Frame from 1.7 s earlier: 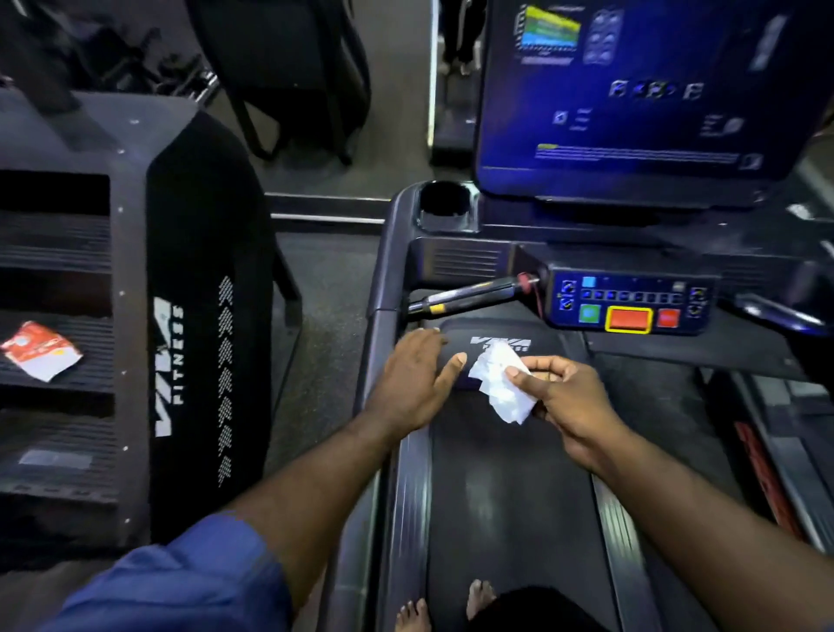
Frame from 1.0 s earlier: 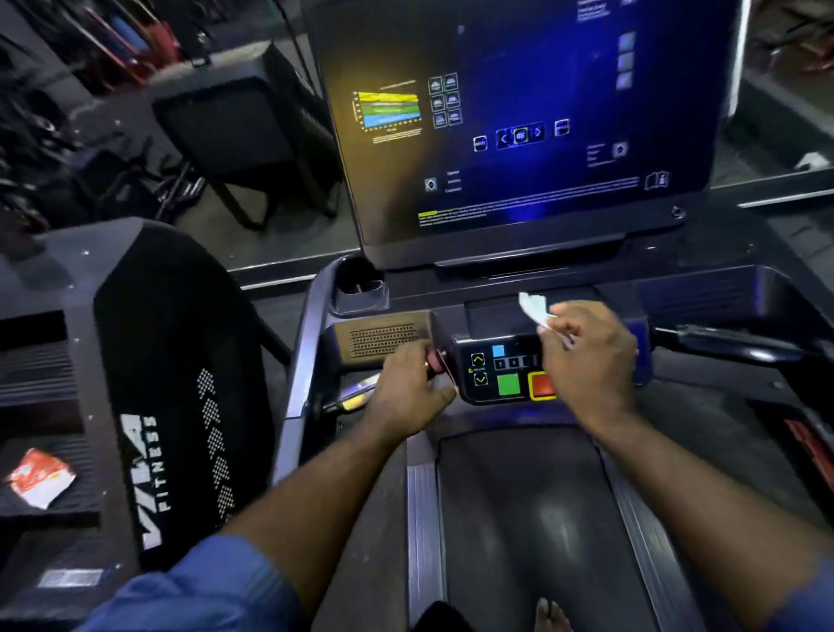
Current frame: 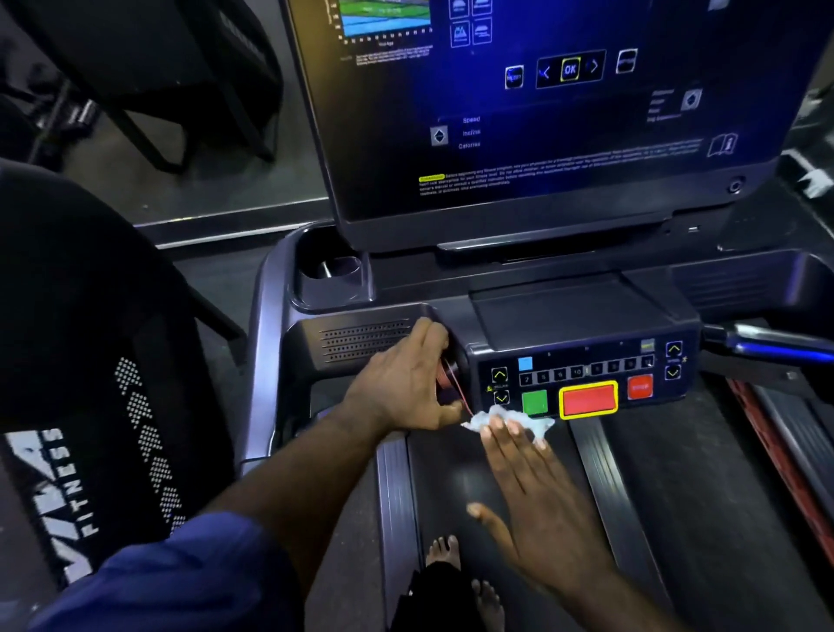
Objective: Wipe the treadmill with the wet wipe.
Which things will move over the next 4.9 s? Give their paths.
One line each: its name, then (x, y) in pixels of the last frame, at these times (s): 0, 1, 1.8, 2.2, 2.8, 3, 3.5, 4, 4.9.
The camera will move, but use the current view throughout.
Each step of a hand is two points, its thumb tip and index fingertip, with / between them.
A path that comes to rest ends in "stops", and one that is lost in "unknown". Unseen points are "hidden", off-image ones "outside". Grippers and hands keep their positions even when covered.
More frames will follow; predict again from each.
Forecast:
white wet wipe: (509, 421) (531, 323) (529, 335) (627, 338) (626, 347) (623, 347) (657, 381) (694, 343) (657, 335)
left hand: (465, 413)/(443, 354) (462, 410)/(459, 326) (471, 419)/(461, 317) (483, 330)/(465, 325) (527, 297)/(501, 311) (537, 294)/(501, 313) (586, 348)/(523, 310) (586, 359)/(529, 303) (540, 292)/(519, 300)
right hand: (471, 496)/(492, 423) (457, 402)/(521, 333) (451, 423)/(510, 343) (516, 399)/(585, 340) (575, 426)/(624, 348) (529, 430)/(591, 358) (578, 454)/(634, 385) (621, 397)/(679, 350) (546, 380)/(627, 340)

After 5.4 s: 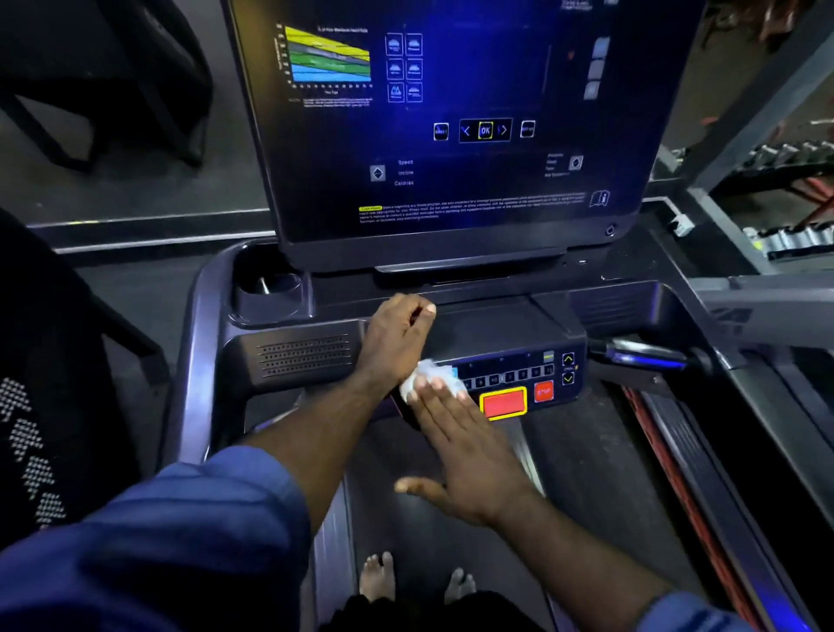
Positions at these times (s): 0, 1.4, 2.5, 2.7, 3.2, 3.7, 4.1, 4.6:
white wet wipe: (433, 381) (546, 345) outside outside outside outside outside outside
left hand: (429, 309)/(433, 315) (440, 330)/(436, 322) outside outside outside outside outside outside
right hand: (407, 476)/(425, 391) (574, 351)/(550, 348) outside outside outside outside outside outside

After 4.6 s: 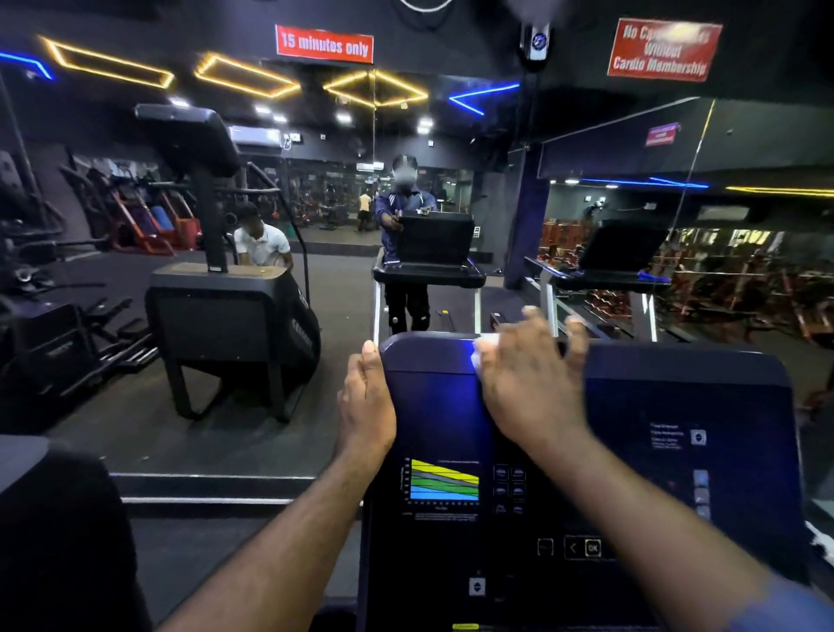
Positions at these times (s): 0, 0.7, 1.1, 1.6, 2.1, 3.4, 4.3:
white wet wipe: (483, 349) (589, 353) (636, 355) (639, 357) (765, 389) (769, 366) (764, 394)
left hand: (363, 347)/(387, 362) (466, 312)/(435, 325) (532, 320)/(496, 328) (615, 321)/(573, 346) (748, 341)/(681, 350) (746, 360)/(681, 342) (751, 364)/(682, 335)
right hand: (482, 352)/(502, 342) (603, 357)/(608, 353) (650, 365)/(637, 350) (655, 364)/(657, 342) (772, 409)/(792, 363) (780, 381)/(784, 360) (741, 441)/(775, 384)

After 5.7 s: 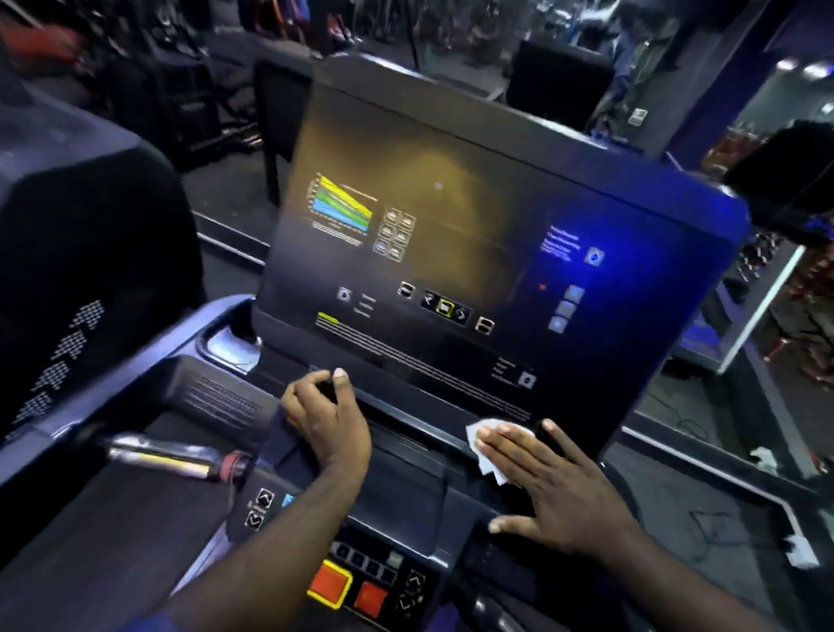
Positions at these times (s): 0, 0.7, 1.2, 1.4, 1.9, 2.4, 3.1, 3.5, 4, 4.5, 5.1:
white wet wipe: (494, 446) (292, 346) (245, 315) (266, 261) (309, 85) (327, 113) (456, 137) (527, 161) (715, 229) (680, 305) (570, 271)
left hand: (341, 372)/(336, 378) (218, 328)/(240, 333) (203, 270)/(247, 286) (234, 234)/(283, 259) (259, 114)/(315, 159) (327, 31)/(367, 85) (444, 70)/(419, 103) (522, 103)/(483, 132) (643, 160)/(585, 165) (660, 196)/(624, 168) (615, 203)/(643, 148)
right hand: (490, 522)/(487, 435) (281, 401)/(292, 340) (228, 369)/(245, 310) (257, 311)/(274, 252) (275, 137)/(325, 74) (295, 156)/(342, 100) (389, 186)/(457, 134) (459, 210)/(537, 159) (597, 240)/(702, 221) (602, 313)/(698, 304) (503, 317)/(578, 275)

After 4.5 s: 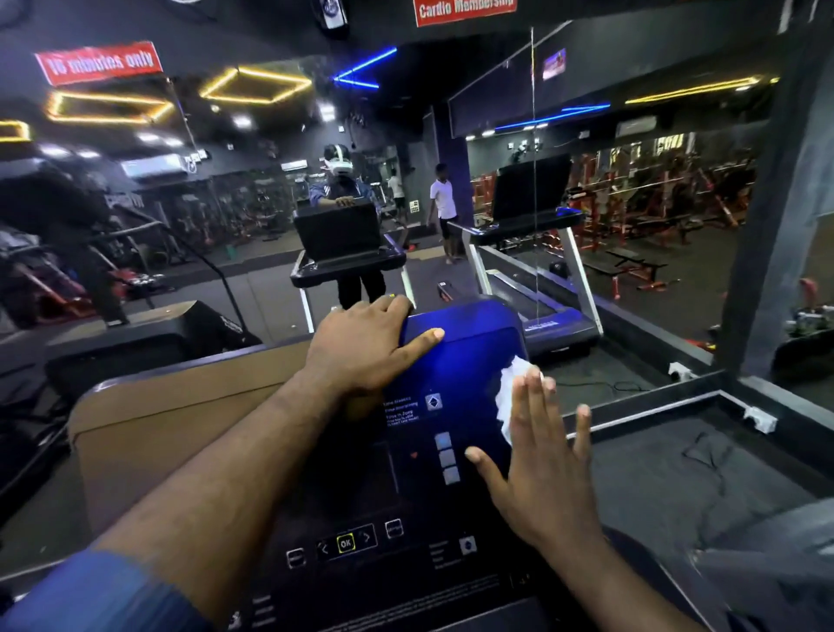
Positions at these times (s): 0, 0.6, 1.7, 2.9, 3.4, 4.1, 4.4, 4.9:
white wet wipe: (516, 395) (420, 430) (480, 460) (420, 593) (364, 562) (235, 427) (183, 436) (73, 439)
left hand: (436, 333)/(400, 320) (409, 361)/(399, 307) (407, 364)/(395, 309) (363, 568)/(344, 504) (262, 524)/(233, 467) (115, 497)/(71, 461) (65, 486)/(146, 481) (84, 491)/(144, 486)
right hand: (471, 446)/(527, 382) (397, 520)/(430, 426) (457, 525)/(490, 442) outside/(431, 578) outside/(384, 530) (193, 496)/(253, 411) (140, 499)/(189, 419) (42, 507)/(98, 417)

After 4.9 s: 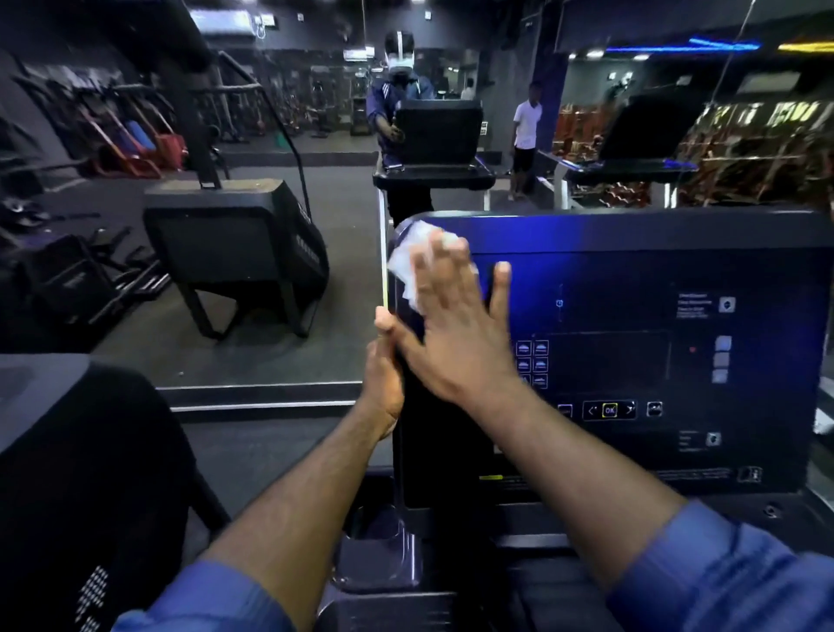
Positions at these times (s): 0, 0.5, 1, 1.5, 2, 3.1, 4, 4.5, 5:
white wet wipe: (418, 257) (487, 332) (441, 369) (519, 383) (544, 361) (692, 332) (690, 315) (637, 352) (648, 429)
left hand: (388, 310)/(425, 320) (406, 312)/(423, 342) (403, 320)/(423, 346) (485, 370)/(459, 318) (477, 382)/(468, 329) (493, 405)/(469, 353) (493, 318)/(477, 256) (545, 355)/(548, 294) (585, 454)/(580, 400)
right hand: (392, 310)/(434, 243) (435, 410)/(481, 343) (412, 436)/(453, 362) (486, 455)/(520, 381) (518, 421)/(546, 357) (626, 371)/(669, 323) (626, 333)/(694, 305) (571, 404)/(645, 338) (604, 494)/(649, 422)

